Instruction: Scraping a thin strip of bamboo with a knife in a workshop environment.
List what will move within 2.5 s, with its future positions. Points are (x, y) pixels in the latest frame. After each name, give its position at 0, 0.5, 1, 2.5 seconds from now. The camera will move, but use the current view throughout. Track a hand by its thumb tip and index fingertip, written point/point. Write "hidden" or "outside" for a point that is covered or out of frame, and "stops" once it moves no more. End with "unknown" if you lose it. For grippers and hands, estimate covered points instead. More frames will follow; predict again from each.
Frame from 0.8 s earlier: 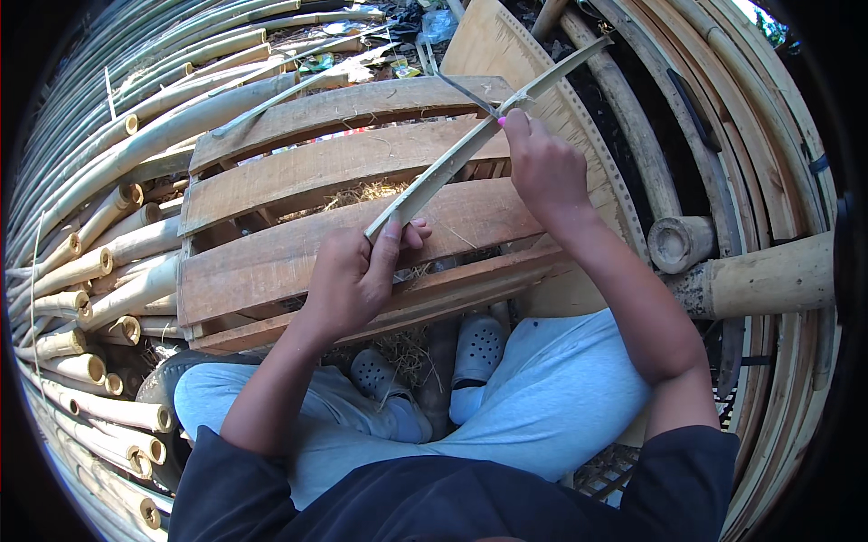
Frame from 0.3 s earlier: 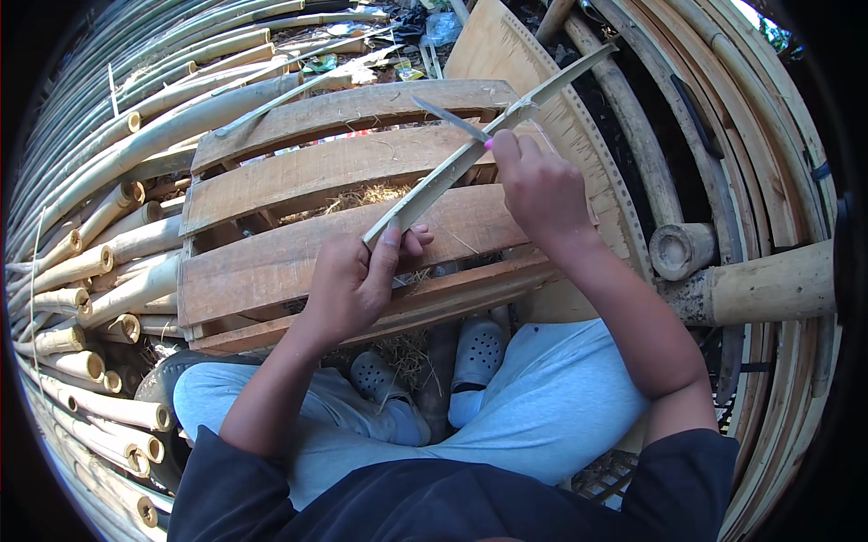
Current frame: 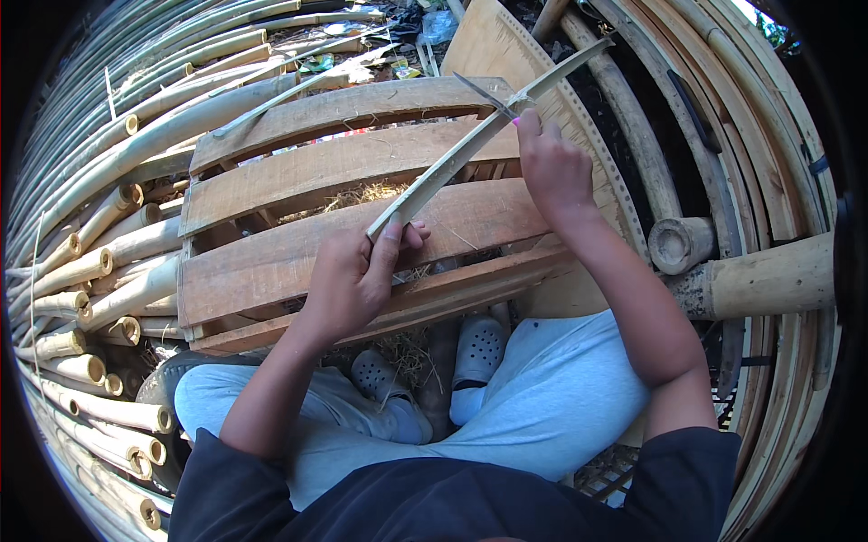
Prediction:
thin bamboo strip: (481, 133) (485, 137) hidden (507, 137)
knife with pink handle: (506, 110) (497, 118) (503, 110) (579, 73)
right hand: (508, 135)/(520, 136) (522, 127)/(534, 133) (544, 112)/(555, 120) (563, 79)/(558, 96)

